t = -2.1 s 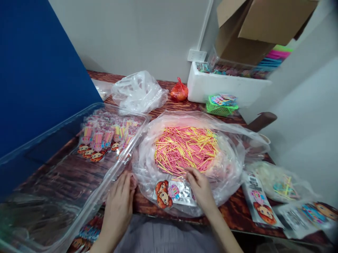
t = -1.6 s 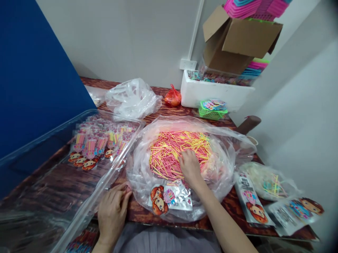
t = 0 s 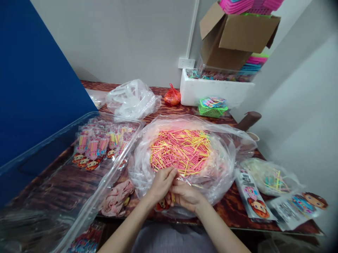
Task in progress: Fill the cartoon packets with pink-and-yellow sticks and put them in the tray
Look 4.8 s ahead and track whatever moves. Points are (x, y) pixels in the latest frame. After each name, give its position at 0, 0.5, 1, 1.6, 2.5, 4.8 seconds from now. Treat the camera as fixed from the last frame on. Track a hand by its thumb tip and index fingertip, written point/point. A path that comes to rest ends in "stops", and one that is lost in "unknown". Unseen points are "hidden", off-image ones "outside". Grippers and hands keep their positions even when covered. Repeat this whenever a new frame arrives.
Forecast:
cartoon girl packet: (165, 202) (171, 196) (175, 198) (179, 196) (158, 187) (145, 189)
small bunch of pink and yellow sticks: (172, 197) (182, 188) (183, 191) (189, 193) (195, 169) (185, 186)
left hand: (177, 169)/(177, 180) (166, 178)/(168, 181) (171, 189)/(173, 186) (175, 185)/(178, 183) (156, 174)/(158, 178) (148, 180)/(149, 181)
right hand: (167, 187)/(167, 189) (176, 188)/(174, 190) (178, 191)/(174, 194) (184, 191)/(177, 192) (194, 171)/(193, 175) (177, 187)/(177, 188)

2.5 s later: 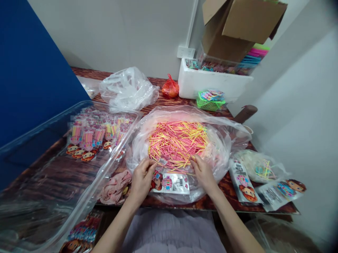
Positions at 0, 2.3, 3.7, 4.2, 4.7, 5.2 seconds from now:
cartoon girl packet: (157, 176) (144, 177) (140, 189) (148, 188) (157, 189) (156, 187)
small bunch of pink and yellow sticks: (193, 160) (183, 174) (178, 186) (177, 186) (195, 163) (173, 162)
left hand: (155, 164)/(157, 168) (147, 170)/(148, 170) (143, 170)/(143, 172) (150, 169)/(151, 170) (158, 175)/(162, 178) (158, 174)/(163, 177)
right hand: (192, 161)/(191, 165) (176, 176)/(175, 177) (173, 185)/(168, 189) (173, 185)/(169, 189) (186, 162)/(183, 162) (167, 164)/(163, 161)

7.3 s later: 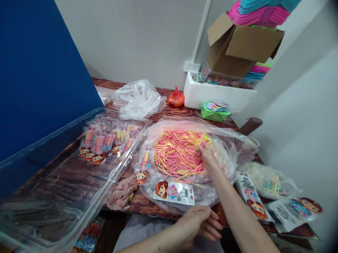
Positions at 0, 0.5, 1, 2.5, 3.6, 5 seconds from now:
cartoon girl packet: (174, 192) (174, 192) (174, 192) (180, 193) (182, 192) (164, 185)
small bunch of pink sticks: (202, 145) (205, 149) hidden (185, 188) (192, 186) (197, 155)
left hand: (210, 203)/(218, 219) (215, 208)/(222, 227) (203, 205)/(204, 214) (177, 186)/(179, 189) (176, 178)/(177, 182) (164, 177)/(167, 179)
right hand: (197, 144)/(200, 147) (201, 147)/(203, 147) (192, 167)/(189, 166) (183, 188)/(178, 192) (187, 185)/(181, 187) (196, 158)/(195, 159)

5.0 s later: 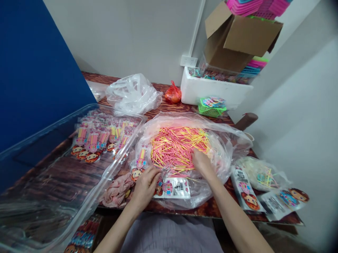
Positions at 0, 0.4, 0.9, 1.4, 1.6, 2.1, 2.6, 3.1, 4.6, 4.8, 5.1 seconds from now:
cartoon girl packet: (160, 181) (158, 181) (163, 184) (162, 187) (163, 186) (162, 190) (163, 187) (150, 184) (143, 156) (140, 161) (140, 161)
small bunch of pink sticks: (193, 150) (196, 148) (188, 159) (182, 157) (178, 160) (180, 159) (166, 178) (152, 175) (142, 153) stops
left hand: (160, 174)/(163, 175) (159, 174)/(162, 176) (164, 176)/(167, 179) (165, 175)/(168, 180) (165, 175)/(168, 180) (165, 177)/(167, 181) (164, 177)/(167, 175) (149, 174)/(150, 169) (148, 160)/(141, 147) (156, 172)/(157, 165) (172, 186)/(173, 179)
right hand: (193, 154)/(192, 155) (194, 150)/(191, 151) (186, 156)/(186, 155) (178, 154)/(177, 156) (175, 157)/(175, 160) (176, 156)/(177, 156) (175, 163)/(173, 154) (189, 156)/(186, 158) (258, 165)/(264, 160) unknown

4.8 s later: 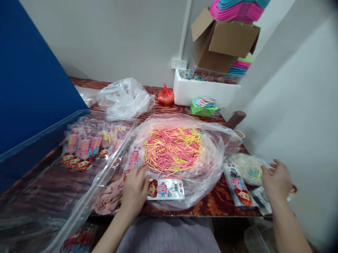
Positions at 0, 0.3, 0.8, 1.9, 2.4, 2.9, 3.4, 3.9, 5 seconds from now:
cartoon girl packet: (165, 189) (165, 189) (165, 189) (165, 189) (165, 189) (165, 189) (165, 189) (171, 186) (153, 183)
small bunch of pink and yellow sticks: hidden hidden hidden (172, 174) (169, 182) (171, 182) (176, 180) (179, 178) (179, 179)
left hand: (149, 174)/(150, 167) (165, 188)/(166, 181) (164, 188)/(166, 183) (158, 169)/(159, 160) (157, 165)/(163, 163) (161, 180)/(161, 166) (161, 179)/(165, 176) (170, 186)/(167, 182) (154, 169)/(158, 172)

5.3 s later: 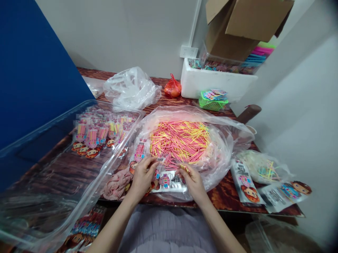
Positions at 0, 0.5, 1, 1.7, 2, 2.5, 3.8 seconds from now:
cartoon girl packet: (156, 176) (151, 176) (154, 178) (155, 178) (151, 177) (137, 151) (139, 152)
small bunch of pink and yellow sticks: (185, 169) (190, 148) (186, 150) (162, 164) (154, 172) (139, 146) (139, 145)
left hand: (158, 162)/(159, 162) (153, 165)/(154, 168) (158, 167)/(160, 169) (160, 167)/(160, 167) (157, 168)/(158, 167) (142, 146)/(136, 138) (147, 159)/(148, 153)
right hand: (181, 168)/(176, 166) (185, 147)/(184, 151) (187, 143)/(181, 145) (168, 153)/(166, 149) (162, 162)/(158, 162) (178, 162)/(174, 164) (194, 143)/(193, 144)

